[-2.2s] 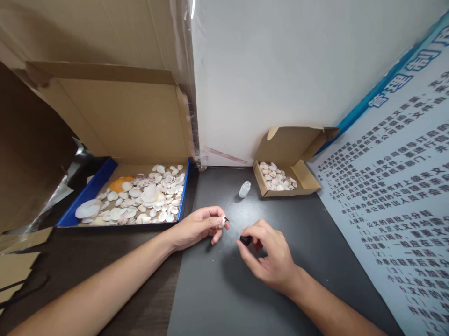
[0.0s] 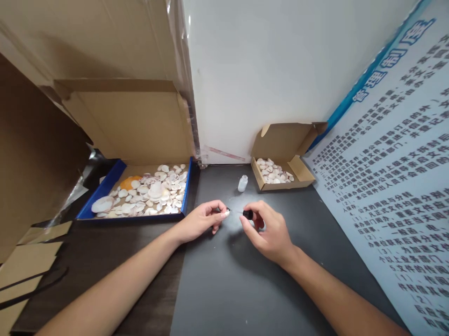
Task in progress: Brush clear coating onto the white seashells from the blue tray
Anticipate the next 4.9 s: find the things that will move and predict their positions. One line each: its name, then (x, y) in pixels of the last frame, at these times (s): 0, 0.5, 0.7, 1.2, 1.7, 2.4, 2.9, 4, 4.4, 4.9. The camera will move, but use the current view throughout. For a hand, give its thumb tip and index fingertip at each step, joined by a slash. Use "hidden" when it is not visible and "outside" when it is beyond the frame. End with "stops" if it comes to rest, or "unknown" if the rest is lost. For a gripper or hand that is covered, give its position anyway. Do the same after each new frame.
left hand: (230, 214)/(225, 218) (234, 220)/(229, 224) (233, 222)/(229, 226) (232, 220)/(228, 224) (231, 221)/(228, 225) (231, 224)/(227, 227) (230, 220)/(227, 224) (230, 219)/(226, 223) stops

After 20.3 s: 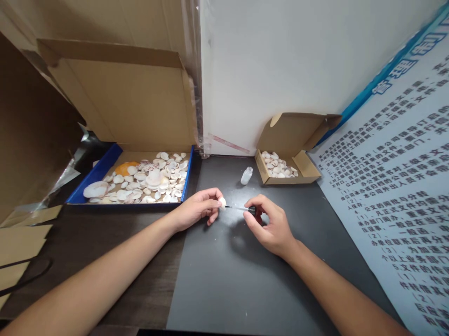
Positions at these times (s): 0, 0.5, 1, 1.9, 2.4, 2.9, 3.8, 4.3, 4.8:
black-capped applicator brush: (248, 209) (242, 204) (241, 195) (238, 194) (237, 197) (237, 194) (237, 193) (238, 195) (238, 197)
right hand: (246, 214)/(246, 211) (240, 200)/(239, 205) (237, 195)/(237, 199) (239, 194)/(238, 192) (240, 193)/(238, 194) (238, 192)/(238, 195) (240, 190)/(240, 194) (240, 191)/(240, 195) (240, 190)/(240, 199)

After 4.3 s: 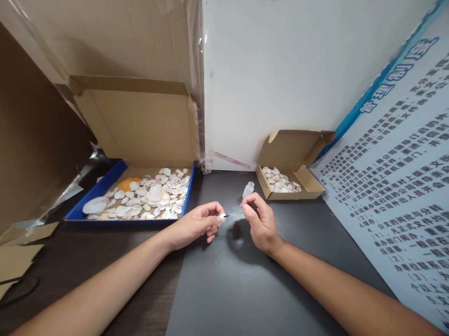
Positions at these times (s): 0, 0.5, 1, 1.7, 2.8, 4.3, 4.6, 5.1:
small white seashell: (222, 217) (223, 217) (222, 220) (222, 220) (222, 221) (225, 219) (191, 184) (176, 175)
black-capped applicator brush: (240, 211) (240, 213) (241, 210) (240, 221) (239, 221) (240, 218) stops
left hand: (228, 219)/(221, 218) (227, 219)/(222, 218) (227, 218)/(222, 217) (227, 219)/(223, 220) (227, 218)/(223, 220) (227, 217)/(222, 217) (197, 184)/(192, 187) (172, 181)/(179, 180)
right hand: (242, 206)/(242, 211) (242, 204)/(242, 215) (239, 205)/(241, 214) (245, 211)/(245, 221) (243, 210)/(244, 221) stops

